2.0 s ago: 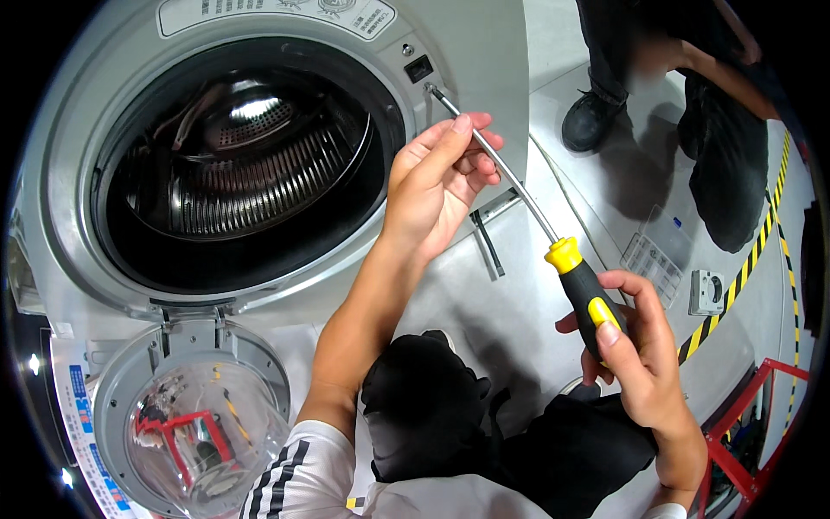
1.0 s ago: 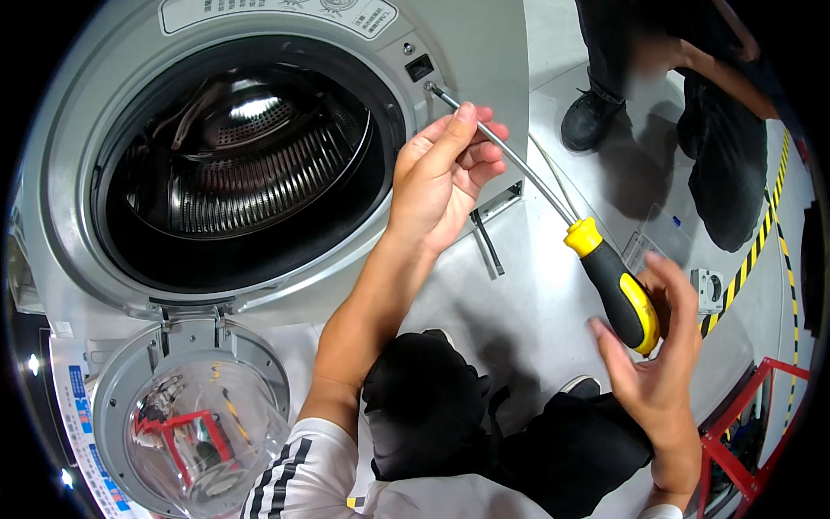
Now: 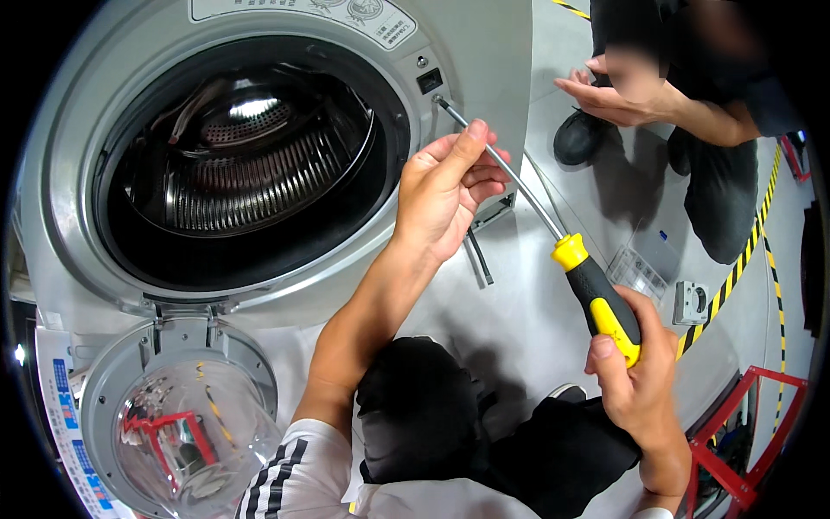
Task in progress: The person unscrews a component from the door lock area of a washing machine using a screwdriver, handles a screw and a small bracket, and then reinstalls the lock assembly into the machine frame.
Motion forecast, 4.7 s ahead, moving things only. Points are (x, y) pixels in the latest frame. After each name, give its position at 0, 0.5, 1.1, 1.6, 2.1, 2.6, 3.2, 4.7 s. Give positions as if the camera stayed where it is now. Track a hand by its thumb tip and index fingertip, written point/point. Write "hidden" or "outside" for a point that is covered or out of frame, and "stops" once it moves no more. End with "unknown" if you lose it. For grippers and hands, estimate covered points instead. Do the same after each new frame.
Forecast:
left hand: (471, 126)/(491, 137) (476, 128)/(498, 140) (477, 132)/(501, 141) (478, 133)/(502, 143) (478, 132)/(493, 148) (482, 143)/(505, 146) (481, 136)/(499, 147) (480, 132)/(502, 136)
right hand: (585, 341)/(609, 296) (574, 350)/(608, 293) (589, 335)/(593, 301) (601, 325)/(587, 300) (582, 331)/(593, 294) (598, 316)/(597, 278) (575, 323)/(609, 266) (587, 312)/(602, 259)

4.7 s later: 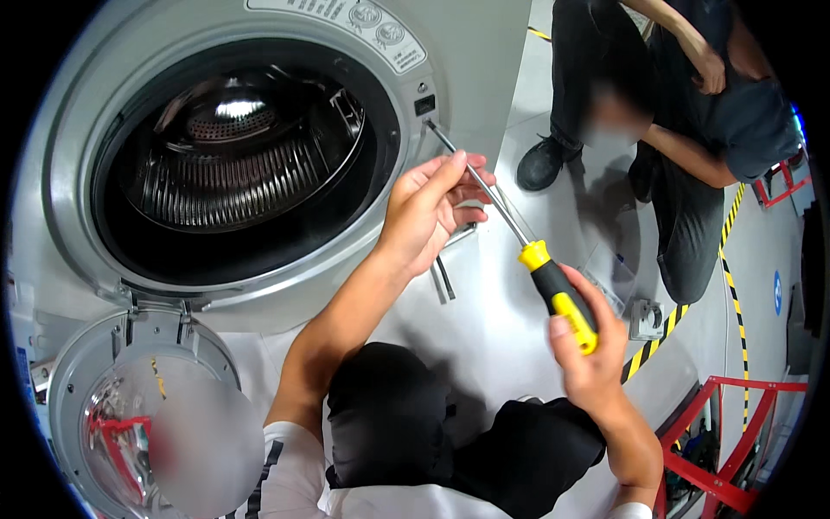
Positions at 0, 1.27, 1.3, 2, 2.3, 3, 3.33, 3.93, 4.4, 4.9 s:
yellow and black screwdriver: (534, 256) (518, 263) (521, 261) (524, 258) (539, 249) (525, 258) (537, 251) (530, 253) (533, 261) (547, 244)
left hand: (461, 150)/(479, 156) (460, 156)/(473, 165) (461, 154)/(476, 163) (463, 153)/(475, 162) (466, 152)/(487, 158) (464, 155)/(478, 166) (470, 146)/(479, 161) (469, 146)/(475, 164) (476, 154)/(481, 168) (474, 121)/(485, 137)
right hand: (551, 311)/(564, 265) (534, 323)/(544, 275) (545, 318)/(547, 273) (538, 317)/(555, 260) (562, 304)/(552, 262) (534, 326)/(557, 268) (543, 319)/(564, 263) (541, 316)/(557, 265) (543, 328)/(563, 272) (557, 319)/(580, 261)

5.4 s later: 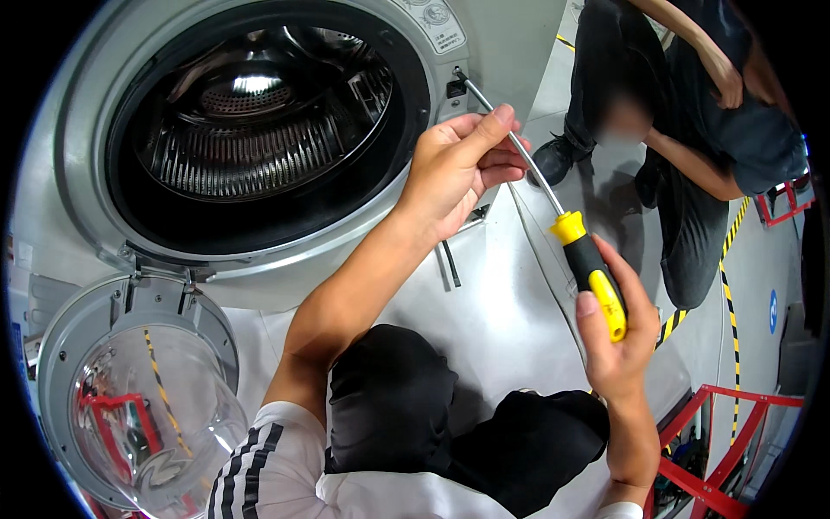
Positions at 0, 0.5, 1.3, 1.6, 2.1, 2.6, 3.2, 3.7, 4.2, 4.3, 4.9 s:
yellow and black screwdriver: (568, 228) (568, 223) (580, 216) (583, 221) (583, 230) (580, 213) (576, 216) (563, 228) (564, 306) (553, 312) (534, 325)
left hand: (500, 108)/(512, 125) (501, 109)/(517, 127) (514, 116)/(531, 136) (521, 114)/(538, 137) (523, 128)/(536, 146) (525, 123)/(540, 137) (525, 130)/(538, 150) (523, 130)/(533, 154) (553, 259)/(546, 266) (543, 289)/(543, 290) (540, 297)/(538, 298)
right hand: (582, 296)/(596, 243) (606, 299)/(619, 257) (586, 316)/(630, 260) (578, 334)/(636, 270) (581, 328)/(634, 277) (586, 314)/(637, 268) (576, 309)/(625, 258) (560, 335)/(593, 283) (572, 355)/(576, 323) (554, 349)/(557, 326) (519, 355)/(526, 344)

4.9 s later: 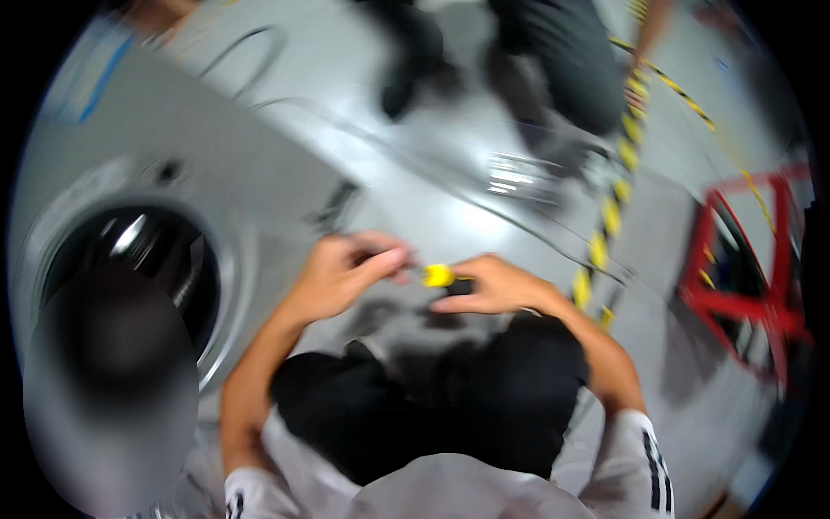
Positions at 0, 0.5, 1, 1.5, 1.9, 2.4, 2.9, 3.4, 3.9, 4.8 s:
yellow and black screwdriver: (437, 275) (443, 261) (438, 272) (402, 228) (326, 213) (313, 214) (307, 239) (300, 220) (287, 242) (281, 253)
small silver screw: hidden (160, 158) (160, 158) (160, 158) (160, 158) (160, 158) (158, 159) (137, 175) (130, 180) (125, 184)
left hand: (403, 256)/(412, 253) (198, 206)/(168, 181) (179, 177)/(158, 161) (184, 175)/(178, 172) (192, 172)/(216, 158) (183, 163)/(209, 148) (164, 180)/(187, 149) (181, 170)/(213, 156) (173, 175)/(204, 157) (168, 183)/(196, 161)
right hand: (449, 308)/(457, 288) (448, 288)/(457, 281) (449, 293)/(455, 283) (421, 254)/(422, 252) (362, 233)/(369, 234) (345, 239)/(358, 237) (300, 146)/(282, 233) (232, 181)/(248, 222) (215, 189)/(226, 233) (209, 200)/(208, 245)

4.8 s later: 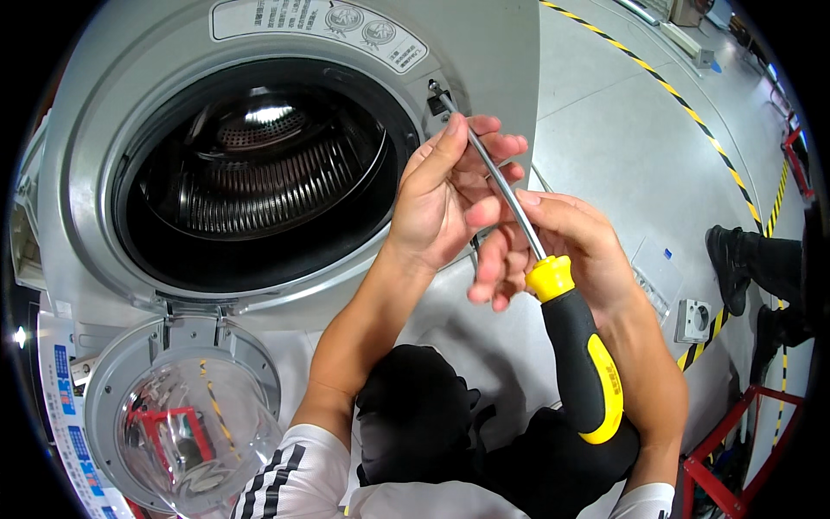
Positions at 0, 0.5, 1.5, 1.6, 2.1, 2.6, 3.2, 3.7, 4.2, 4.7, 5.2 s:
yellow and black screwdriver: (550, 278) (575, 267) (568, 274) (566, 279) (572, 291) (550, 292) (550, 273) (571, 267) (596, 258) (596, 256) (587, 260)
left hand: (439, 118)/(488, 126) (463, 118)/(506, 127) (455, 121)/(486, 133) (458, 119)/(492, 137) (423, 91)/(453, 92) (456, 110)/(481, 113) (446, 102)/(478, 107) (442, 104)/(479, 105) (461, 109)/(508, 114) (474, 115)/(501, 119) (475, 120)/(503, 115)
right hand: (528, 188)/(485, 220) (547, 178)/(509, 221) (533, 205)/(530, 223) (533, 211)/(530, 230) (546, 228)/(545, 243) (521, 232)/(518, 245) (544, 252)/(511, 265) (593, 254)/(529, 251) (669, 343)/(581, 329) (614, 369)/(633, 287) (621, 339)/(609, 271)

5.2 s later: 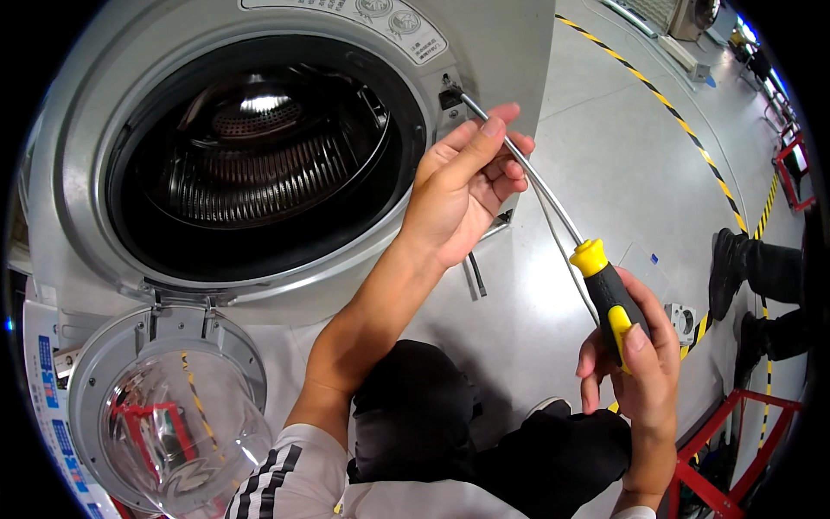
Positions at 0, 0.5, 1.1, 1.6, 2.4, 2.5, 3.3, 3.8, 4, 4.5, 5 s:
yellow and black screwdriver: (589, 257) (611, 267) (637, 281) (570, 340) (570, 387) (570, 387) (578, 371) (592, 351) (597, 356) (587, 387) (589, 386)
small silver screw: (449, 80) (448, 83) (466, 110) (470, 160) (529, 209) (532, 213) (529, 231) (530, 241) (530, 231) (534, 242) (545, 264)
left hand: (486, 117)/(511, 115) (435, 87)/(466, 94) (457, 103)/(476, 109) (462, 147)/(494, 158) (564, 233)/(582, 235) (566, 234)/(586, 238) (565, 250)/(576, 235) (571, 259)/(573, 248) (566, 244)/(577, 236) (576, 253)/(583, 245) (570, 267)/(584, 263)
right hand: (621, 332)/(607, 269) (627, 339)/(643, 280) (690, 350)/(667, 297) (551, 386)/(555, 362) (564, 415)/(571, 396) (565, 413)/(572, 395) (569, 406)/(576, 390) (580, 388)/(583, 349) (584, 377)/(595, 353) (572, 406)/(584, 390) (573, 404)/(590, 391)

